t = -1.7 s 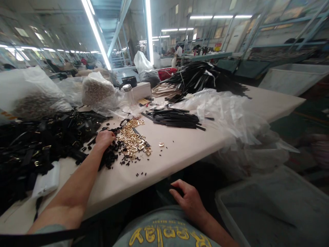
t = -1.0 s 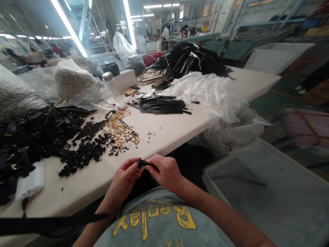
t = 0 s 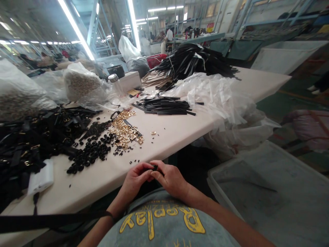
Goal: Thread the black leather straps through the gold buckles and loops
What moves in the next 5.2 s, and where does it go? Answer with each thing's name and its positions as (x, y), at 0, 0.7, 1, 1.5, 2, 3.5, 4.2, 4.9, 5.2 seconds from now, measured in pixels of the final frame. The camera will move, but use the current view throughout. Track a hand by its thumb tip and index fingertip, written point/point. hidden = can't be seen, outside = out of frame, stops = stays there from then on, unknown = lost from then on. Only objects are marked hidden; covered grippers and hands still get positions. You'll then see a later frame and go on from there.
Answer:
black leather strap: (155, 169) (157, 167) (159, 167) (167, 153) (161, 163) (161, 167) (162, 167) (157, 164) (157, 164)
gold buckle: (154, 133) (154, 133) (155, 137) (159, 148) (155, 154) (160, 166) stops
left hand: (154, 171)/(153, 170) (154, 135)/(155, 132) (154, 132)/(155, 133) (157, 147)/(158, 145) (155, 152)/(156, 151) (161, 165)/(159, 163) (162, 166)/(158, 164) (159, 164)/(157, 165) (160, 166)/(157, 167)
right hand: (152, 172)/(150, 165) (162, 172)/(159, 173) (164, 170)/(163, 174) (171, 158)/(167, 156) (165, 166)/(161, 167) (160, 175)/(162, 179) (161, 172)/(163, 176) (163, 171)/(165, 177) (161, 170)/(160, 171)

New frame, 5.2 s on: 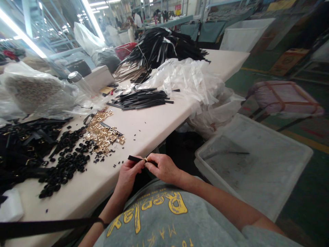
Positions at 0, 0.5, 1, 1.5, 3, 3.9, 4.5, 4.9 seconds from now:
black leather strap: (141, 160) (140, 159) (141, 160) (142, 160) (136, 173) (143, 177) (143, 176) (140, 179)
gold buckle: (145, 160) (147, 160) (147, 161) (147, 162) (140, 174) (143, 177) stops
left hand: (144, 161)/(142, 163) (138, 159)/(138, 162) (141, 160)/(141, 162) (145, 162)/(143, 163) (139, 175)/(140, 171) (144, 180)/(142, 174) (145, 177)/(142, 174) (145, 177)/(141, 176)
right hand: (146, 164)/(145, 166) (146, 165)/(148, 167) (145, 165)/(149, 167) (149, 166)/(151, 168) (141, 178)/(144, 178) (145, 178)/(149, 180) (150, 178)/(152, 181) (148, 174)/(153, 177)

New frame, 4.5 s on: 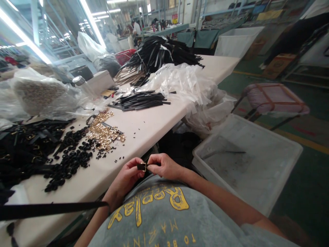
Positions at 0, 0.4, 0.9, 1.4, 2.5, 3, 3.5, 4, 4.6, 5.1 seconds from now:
black leather strap: (142, 167) (140, 170) (140, 158) (144, 148) (133, 157) (133, 154) (133, 150) (136, 149) (136, 150) (135, 154)
black keeper loop: hidden hidden (142, 154) (144, 144) (134, 158) (133, 153) (132, 148) (134, 147) (134, 148) (134, 153)
gold buckle: (144, 167) (144, 168) (137, 163) (143, 159) hidden hidden hidden hidden hidden hidden
black keeper loop: hidden hidden hidden hidden hidden hidden (124, 153) (133, 156) (136, 157) (138, 160)
left hand: (144, 168)/(142, 165) (144, 168)/(140, 168) (138, 164)/(137, 165) (144, 162)/(144, 162) (117, 159)/(118, 159) (92, 150)/(94, 150) (123, 154)/(120, 150) (135, 159)/(131, 158) (135, 159)/(133, 162) (135, 161)/(136, 163)
right hand: (148, 168)/(150, 171) (147, 165)/(151, 168) (146, 150)/(145, 151) (141, 160)/(138, 160) (143, 165)/(147, 171) (139, 164)/(143, 167) (137, 160)/(141, 164) (139, 158)/(141, 163) (141, 160)/(144, 165) (142, 164)/(142, 168)

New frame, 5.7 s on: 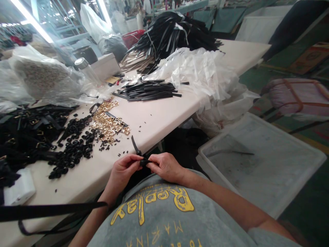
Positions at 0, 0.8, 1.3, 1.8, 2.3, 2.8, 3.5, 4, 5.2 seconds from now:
black leather strap: (140, 153) (141, 153) (140, 153) (142, 149) (135, 155) (139, 154) (135, 161) (136, 163) (135, 166)
black keeper loop: (139, 152) (141, 153) (139, 152) (140, 146) hidden hidden hidden hidden hidden
left hand: (141, 162)/(142, 159) (144, 163)/(144, 161) (144, 164)/(146, 161) (147, 166)/(148, 161) (136, 156)/(137, 156) (144, 160)/(146, 158) (140, 165)/(141, 160) (139, 163)/(141, 162) (142, 170)/(143, 163)
right hand: (147, 165)/(149, 169) (148, 166)/(151, 170) (150, 166)/(143, 169) (146, 163)/(144, 164) (146, 167)/(144, 165) (146, 166)/(142, 152) (146, 168)/(141, 157) (146, 170)/(146, 166) (148, 171)/(147, 170)

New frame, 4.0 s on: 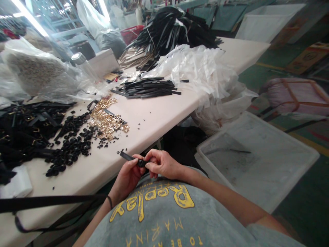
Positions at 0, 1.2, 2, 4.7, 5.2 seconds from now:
black leather strap: (135, 161) (134, 163) (133, 163) (29, 165) hidden
left hand: (138, 160)/(141, 159) (141, 167)/(142, 161) (145, 164)/(145, 161) (39, 149)/(44, 148) (36, 158)/(26, 152)

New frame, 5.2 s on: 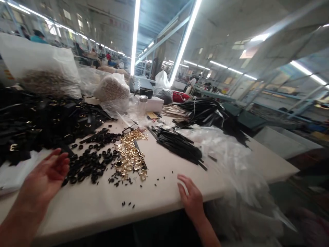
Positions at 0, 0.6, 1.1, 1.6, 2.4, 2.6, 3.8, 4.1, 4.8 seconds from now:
black leather strap: hidden (187, 160) (133, 207) (134, 216) (140, 221) (139, 215) (133, 218) (136, 219) (143, 212)
gold buckle: hidden hidden hidden hidden hidden hidden (124, 208) (128, 215) (133, 206)
left hand: (60, 161)/(62, 152) (129, 197)/(129, 192) (126, 198)/(128, 186) (127, 204)/(129, 190) (129, 215)/(131, 219) (118, 195)/(119, 195) (126, 213)/(133, 196) (112, 186)/(114, 185) (108, 175)/(104, 175)
right hand: (179, 185)/(176, 179) (182, 160)/(180, 162) (142, 211)/(138, 217) (132, 221)/(131, 215) (139, 221)/(137, 226) (142, 220)/(140, 228) (134, 221)/(132, 221) (138, 221)/(136, 227) (144, 214)/(142, 217)

